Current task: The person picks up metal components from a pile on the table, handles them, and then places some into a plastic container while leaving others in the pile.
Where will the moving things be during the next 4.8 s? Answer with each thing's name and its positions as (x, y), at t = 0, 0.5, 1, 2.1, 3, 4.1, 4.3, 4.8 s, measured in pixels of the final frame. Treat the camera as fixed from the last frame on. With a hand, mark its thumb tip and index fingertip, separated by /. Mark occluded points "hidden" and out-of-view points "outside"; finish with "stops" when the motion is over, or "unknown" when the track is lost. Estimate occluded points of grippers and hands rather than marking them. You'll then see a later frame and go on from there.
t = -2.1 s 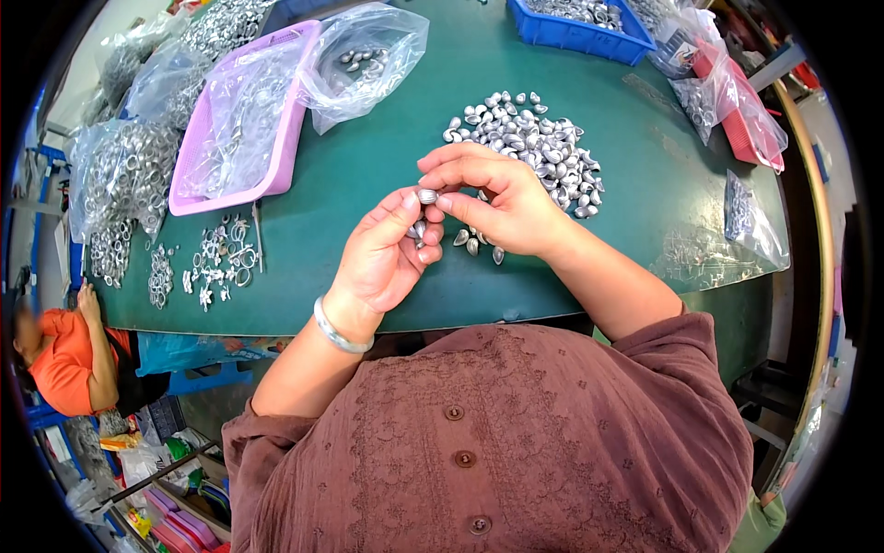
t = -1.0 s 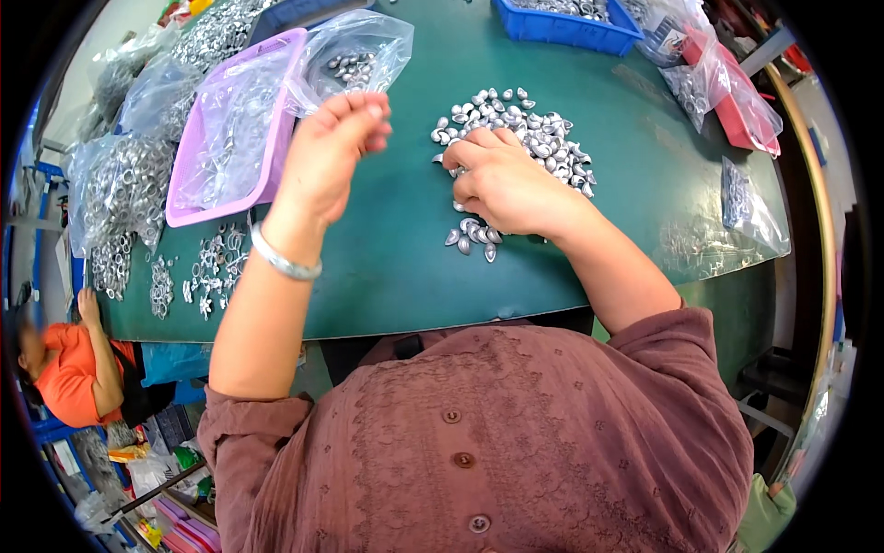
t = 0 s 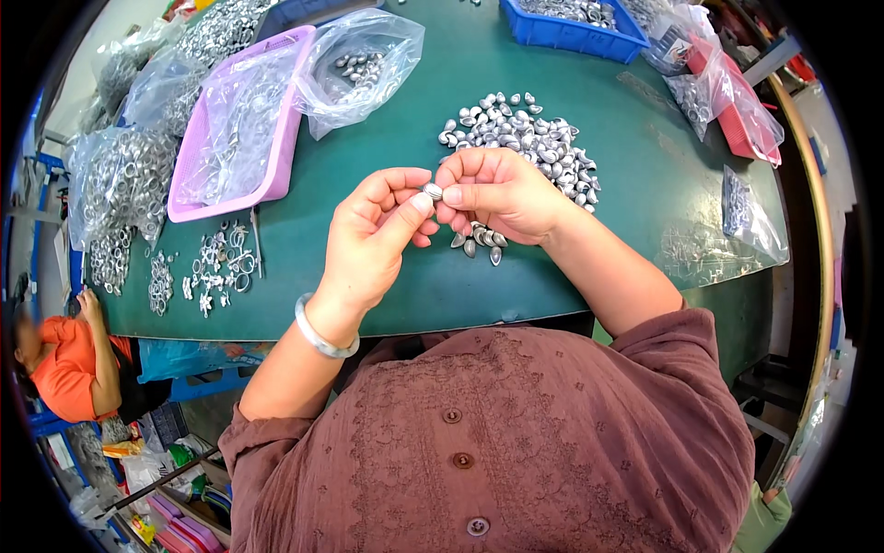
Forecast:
silver teardrop metal shell: (432, 191) (424, 191) (408, 191) (398, 209) (411, 229) (422, 236) (420, 235) (407, 246)
silver teardrop metal shell: hidden hidden hidden (452, 190) (432, 201) (424, 215) (419, 214) (401, 235)
left hand: (427, 196)/(429, 181) (410, 183)/(421, 185) (391, 189)/(411, 190) (386, 195)/(416, 194) (413, 190)/(425, 212) (419, 200)/(432, 215) (413, 198)/(429, 214) (397, 202)/(419, 210)
right hand: (450, 188)/(440, 190) (451, 191)/(433, 196) (490, 189)/(478, 182) (458, 197)/(453, 187) (447, 219)/(431, 196) (443, 219)/(437, 205) (448, 211)/(442, 200) (466, 242)/(462, 233)

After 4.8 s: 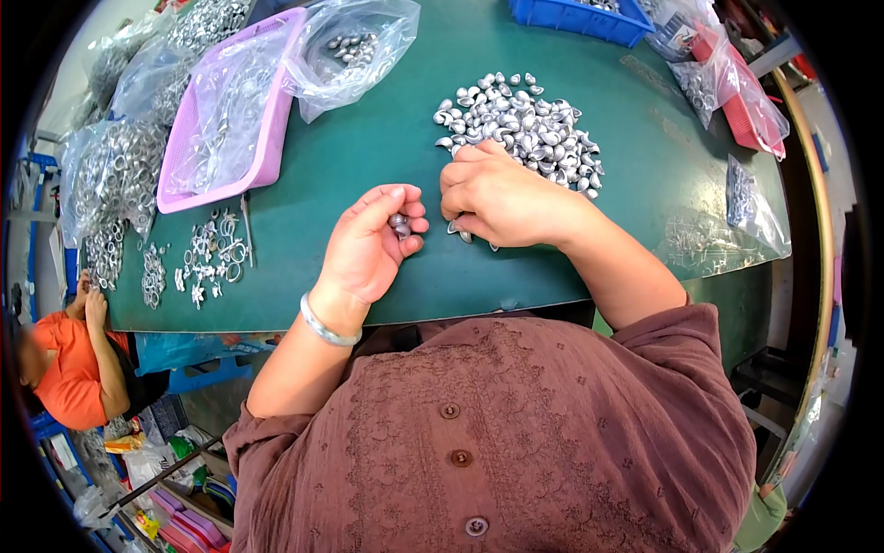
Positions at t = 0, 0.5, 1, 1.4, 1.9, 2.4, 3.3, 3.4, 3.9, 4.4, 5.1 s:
silver teardrop metal shell: (402, 231) (409, 251) hidden hidden hidden hidden hidden hidden hidden hidden hidden
silver teardrop metal shell: (396, 220) (416, 241) (404, 228) (395, 217) (388, 225) hidden hidden hidden hidden hidden hidden
silver teardrop metal shell: hidden (429, 210) (428, 202) (424, 202) (425, 204) (434, 175) (537, 133) (540, 136) (528, 144) (474, 176) (454, 201)
left hand: (392, 185)/(415, 194) (418, 203)/(440, 215) (420, 204)/(433, 192) (430, 215)/(430, 185) (435, 214)/(428, 189) (423, 184)/(436, 184) (338, 32)/(334, 37) (338, 30)/(337, 25) (391, 97)/(396, 82) (474, 195)/(466, 185) (447, 212)/(442, 200)
right hand: (464, 226)/(460, 217) (448, 213)/(440, 195) (447, 211)/(437, 192) (450, 206)/(440, 190) (448, 205)/(444, 189) (451, 180)/(436, 167) (534, 155)/(572, 83) (536, 156)/(575, 86) (525, 160)/(549, 103) (494, 200)/(493, 150) (470, 213)/(457, 206)

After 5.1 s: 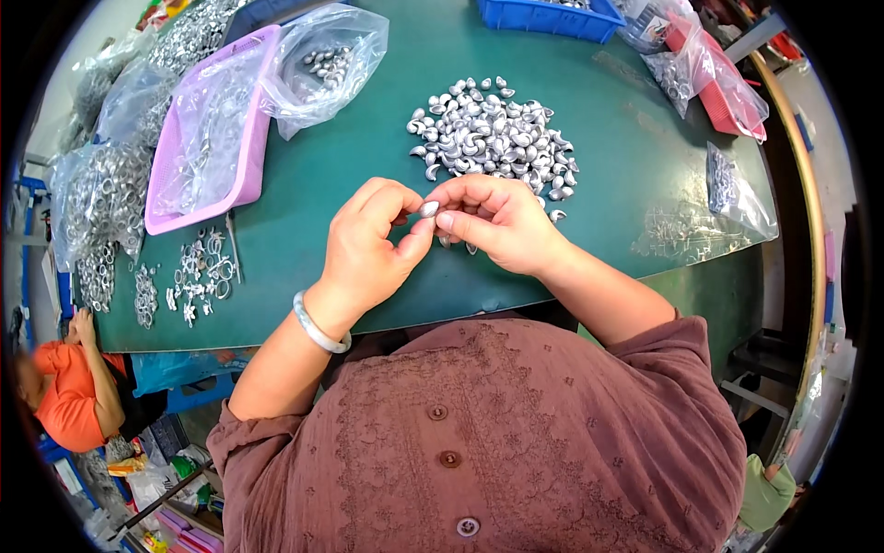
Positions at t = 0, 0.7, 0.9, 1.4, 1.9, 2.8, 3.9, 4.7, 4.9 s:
left hand: (423, 220)/(416, 208) (430, 226)/(417, 221) (433, 225)/(417, 221) (435, 229)/(421, 222) (434, 228)/(419, 221) (414, 223)/(405, 216) (438, 207)/(444, 196) (438, 208)/(441, 193) (446, 215)/(446, 194)
right hand: (444, 219)/(431, 213) (441, 223)/(426, 210) (439, 226)/(427, 212) (440, 227)/(430, 213) (443, 225)/(432, 217) outside (463, 213)/(453, 194) (464, 209)/(456, 205) (463, 205)/(459, 203)

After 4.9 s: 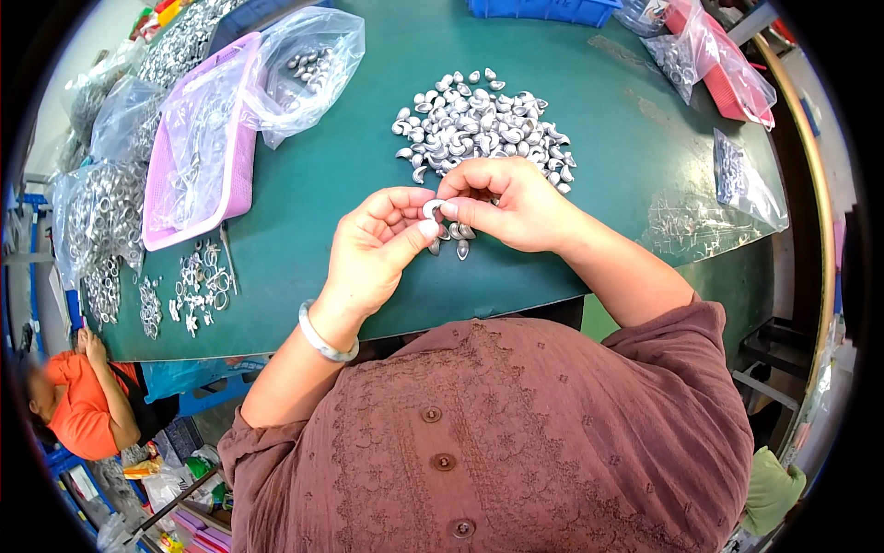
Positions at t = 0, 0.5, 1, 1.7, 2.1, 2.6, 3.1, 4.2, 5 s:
left hand: (432, 221)/(432, 198) (425, 210)/(433, 193) (413, 205)/(436, 192) (418, 209)/(437, 189) (419, 208)/(437, 190) (417, 214)/(426, 186) (426, 220)/(425, 193) (440, 232)/(431, 214) (423, 214)/(425, 189)

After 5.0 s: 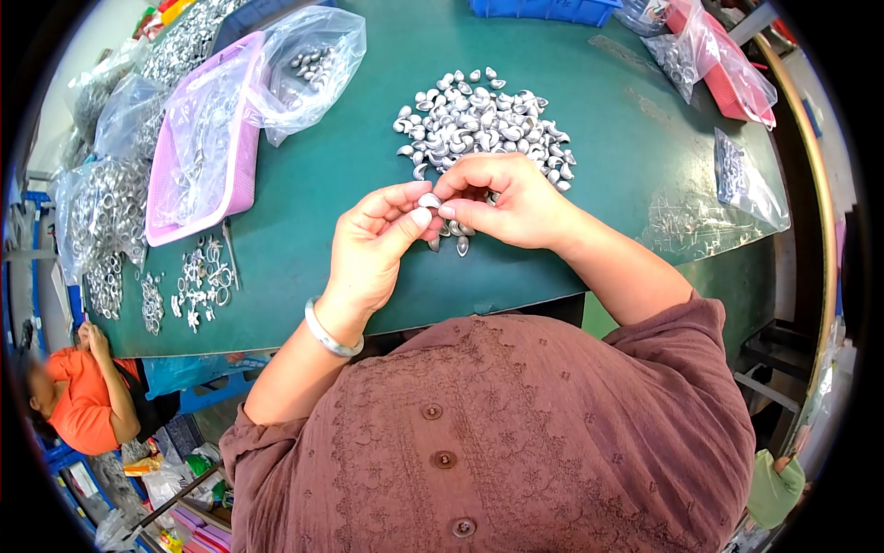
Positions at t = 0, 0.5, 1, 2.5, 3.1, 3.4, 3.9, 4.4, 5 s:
left hand: (423, 210)/(426, 186) (423, 208)/(429, 180) (427, 206)/(428, 178) (431, 218)/(434, 202) (433, 216)/(436, 200) (430, 210)/(436, 193) (421, 203)/(429, 188) (418, 198)/(424, 180) (430, 206)/(431, 171)

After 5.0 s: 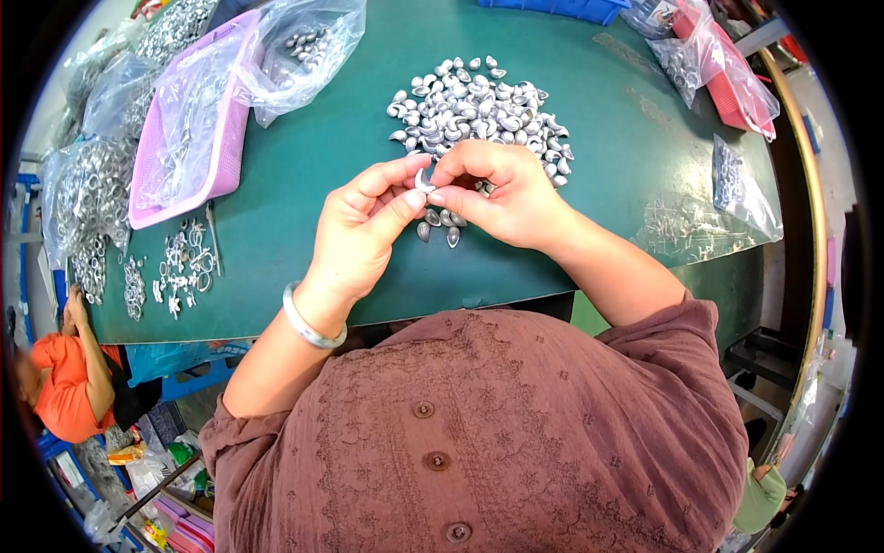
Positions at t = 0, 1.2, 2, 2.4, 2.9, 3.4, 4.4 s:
silver teardrop metal shell: (421, 181) (392, 191) (368, 204) (374, 206) (364, 207) (351, 193) (335, 177)
silver teardrop metal shell: hidden hidden (421, 210) (427, 204) (429, 201) stops
left hand: (421, 193)/(424, 158) (389, 185)/(391, 177) (351, 206)/(371, 184) (365, 211)/(372, 186) (351, 203)/(359, 192) (336, 198)/(341, 183) (316, 185)/(319, 175)
right hand: (439, 194)/(443, 186) (446, 189)/(440, 178) (433, 219)/(435, 204) (435, 209)/(440, 196) (436, 207)/(442, 198) stops

